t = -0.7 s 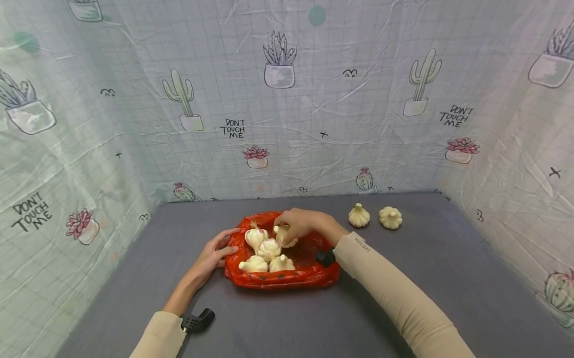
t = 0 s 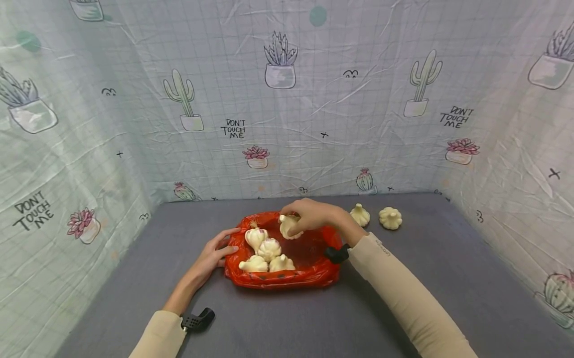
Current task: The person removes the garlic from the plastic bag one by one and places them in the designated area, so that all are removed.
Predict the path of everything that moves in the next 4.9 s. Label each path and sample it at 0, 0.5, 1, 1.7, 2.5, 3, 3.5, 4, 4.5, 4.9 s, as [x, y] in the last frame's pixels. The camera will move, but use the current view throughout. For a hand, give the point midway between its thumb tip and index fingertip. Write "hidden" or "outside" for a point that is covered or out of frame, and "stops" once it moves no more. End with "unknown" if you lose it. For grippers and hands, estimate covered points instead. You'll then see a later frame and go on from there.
white garlic bulb: [291, 227] [301, 221] [322, 216] [355, 213] [381, 206] [396, 203] [413, 202] [421, 203] [423, 205] [421, 208]
right hand: [282, 227] [294, 223] [315, 217] [347, 211] [374, 201] [391, 198] [405, 198] [413, 198] [420, 199] [420, 203]

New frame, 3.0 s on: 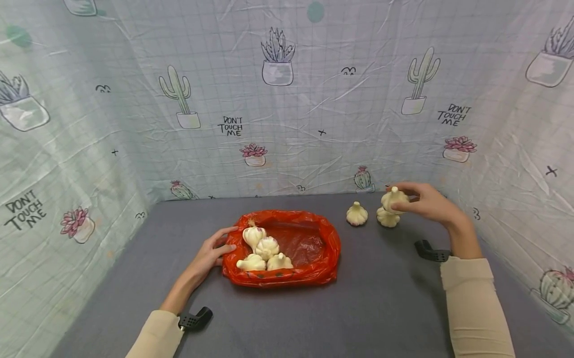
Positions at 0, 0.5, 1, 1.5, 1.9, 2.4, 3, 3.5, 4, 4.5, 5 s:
white garlic bulb: [395, 201] [411, 200] [419, 201] [421, 203] [419, 206] [419, 207] [417, 210] stops
right hand: [389, 197] [403, 196] [411, 197] [418, 197] [418, 201] [417, 203] [415, 207] [414, 210] [414, 210] [415, 208] [418, 206]

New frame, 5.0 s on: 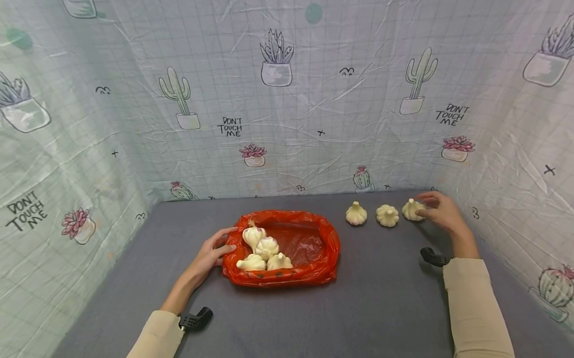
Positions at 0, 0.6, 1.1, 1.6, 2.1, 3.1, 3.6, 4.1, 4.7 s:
right hand: [417, 205] [416, 195] [409, 186] [403, 184] [397, 182] [385, 184] [379, 187] [375, 188] [372, 189]

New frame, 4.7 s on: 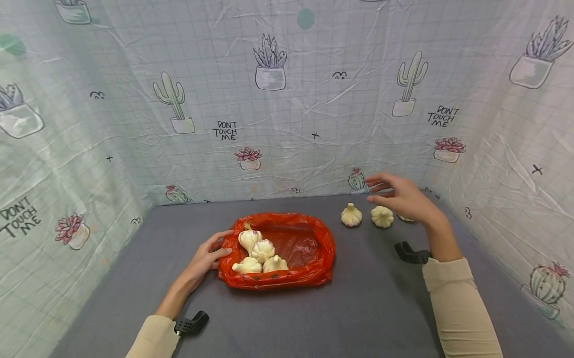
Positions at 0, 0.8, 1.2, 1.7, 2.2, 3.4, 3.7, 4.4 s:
right hand: [365, 190] [363, 191] [359, 193] [348, 198] [332, 205] [282, 225] [274, 246] [270, 264]

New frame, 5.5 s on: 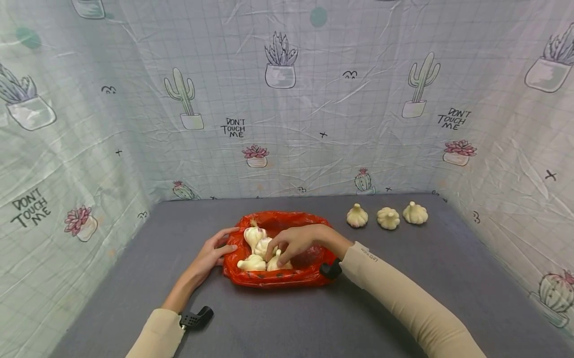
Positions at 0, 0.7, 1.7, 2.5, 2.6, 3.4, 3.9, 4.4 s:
white garlic bulb: [279, 262] [284, 258] [291, 242] [304, 237] [305, 237] [319, 234] [327, 232] [334, 230]
right hand: [271, 265] [276, 259] [283, 244] [294, 238] [296, 237] [310, 234] [319, 230] [326, 229]

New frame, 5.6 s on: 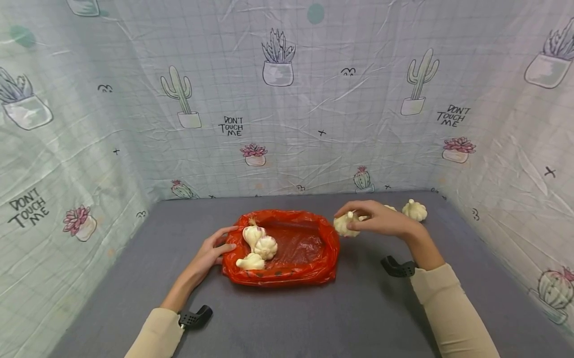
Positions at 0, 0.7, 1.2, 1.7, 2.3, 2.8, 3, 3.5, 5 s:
white garlic bulb: [346, 225] [354, 222] [361, 220] [364, 218] [366, 217] [368, 216] [369, 216] [373, 215] [378, 219]
right hand: [339, 223] [346, 220] [353, 217] [356, 216] [359, 214] [361, 213] [361, 214] [365, 213] [371, 217]

